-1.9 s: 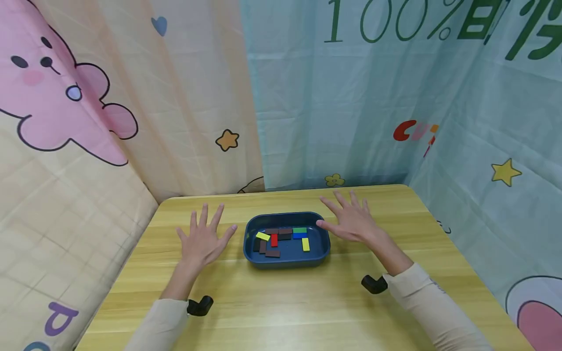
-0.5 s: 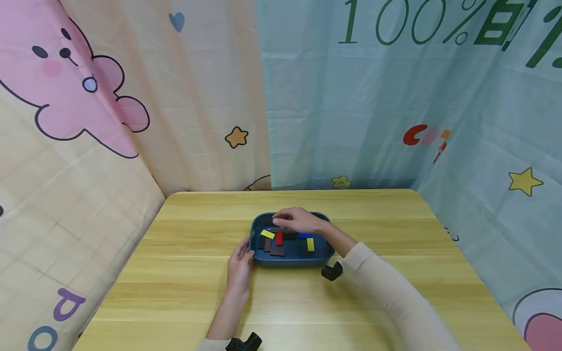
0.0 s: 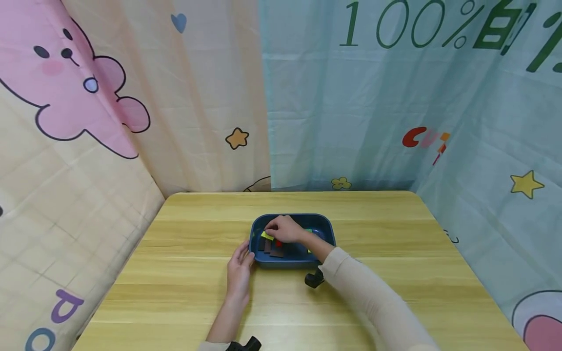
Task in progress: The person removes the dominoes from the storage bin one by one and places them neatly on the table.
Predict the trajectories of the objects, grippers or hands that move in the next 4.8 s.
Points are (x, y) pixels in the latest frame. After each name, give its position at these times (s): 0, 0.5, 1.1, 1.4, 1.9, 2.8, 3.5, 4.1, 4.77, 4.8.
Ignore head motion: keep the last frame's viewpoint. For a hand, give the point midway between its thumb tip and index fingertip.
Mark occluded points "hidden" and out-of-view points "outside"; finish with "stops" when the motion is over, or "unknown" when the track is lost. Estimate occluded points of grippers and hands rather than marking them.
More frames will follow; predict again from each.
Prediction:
yellow domino: (267, 236) (266, 235) (268, 234) (271, 230) (286, 224) (319, 212) (342, 220) (351, 229) stops
right hand: (262, 232) (263, 236) (265, 234) (266, 231) (281, 224) (316, 210) (341, 217) (351, 228) stops

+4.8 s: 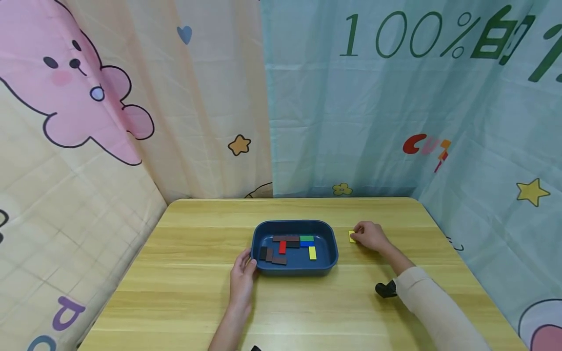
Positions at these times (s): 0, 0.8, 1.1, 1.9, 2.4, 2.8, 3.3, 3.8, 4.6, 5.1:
black domino: (263, 253) (263, 253) (263, 253) (263, 253) (263, 253) (263, 253) (264, 251) (265, 247) (275, 235) (285, 229)
right hand: (352, 236) (340, 219) (332, 216) (298, 223) (277, 232) (266, 242) (261, 252) (261, 244) (271, 232) (281, 228)

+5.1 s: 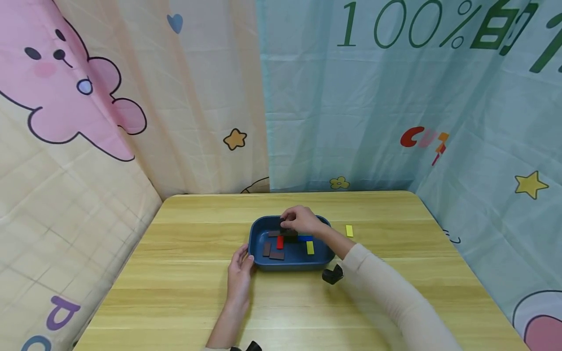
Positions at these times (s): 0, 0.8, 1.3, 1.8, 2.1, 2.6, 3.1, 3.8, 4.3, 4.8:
black domino: (283, 225) (295, 220) (306, 217) (317, 213) (326, 212) (347, 217) (357, 223) (360, 227) stops
right hand: (278, 223) (292, 220) (303, 217) (314, 213) (324, 211) (345, 215) (358, 222) stops

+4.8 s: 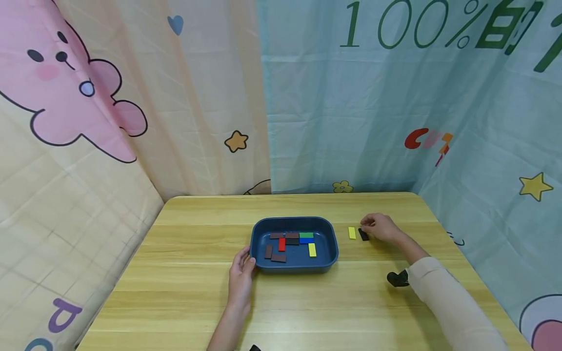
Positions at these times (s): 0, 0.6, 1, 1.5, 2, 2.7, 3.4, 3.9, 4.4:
right hand: (361, 227) (347, 222) (336, 222) (321, 223) (303, 227) (276, 239) (264, 249) (264, 253) (267, 249)

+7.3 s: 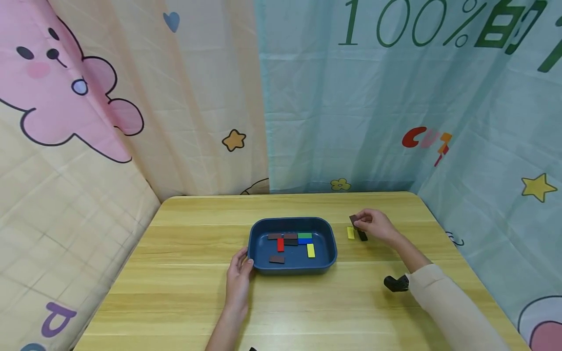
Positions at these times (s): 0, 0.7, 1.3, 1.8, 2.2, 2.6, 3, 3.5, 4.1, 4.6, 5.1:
brown domino: (355, 221) (372, 232) stops
right hand: (355, 222) (374, 233) (375, 235) (377, 233) (369, 228) (357, 224) (338, 224) (315, 226) (284, 234) (270, 243) (269, 255)

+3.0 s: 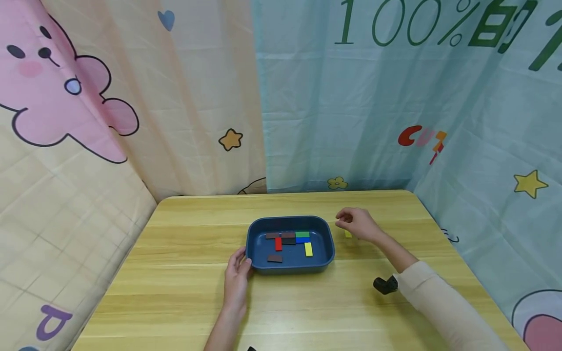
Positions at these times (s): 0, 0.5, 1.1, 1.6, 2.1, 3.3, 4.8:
brown domino: (275, 258) (275, 258) (275, 258) (275, 258) (275, 258) (273, 253) (295, 230)
right hand: (336, 222) (313, 225) (281, 233) (268, 242) (267, 255) (271, 255) (297, 235)

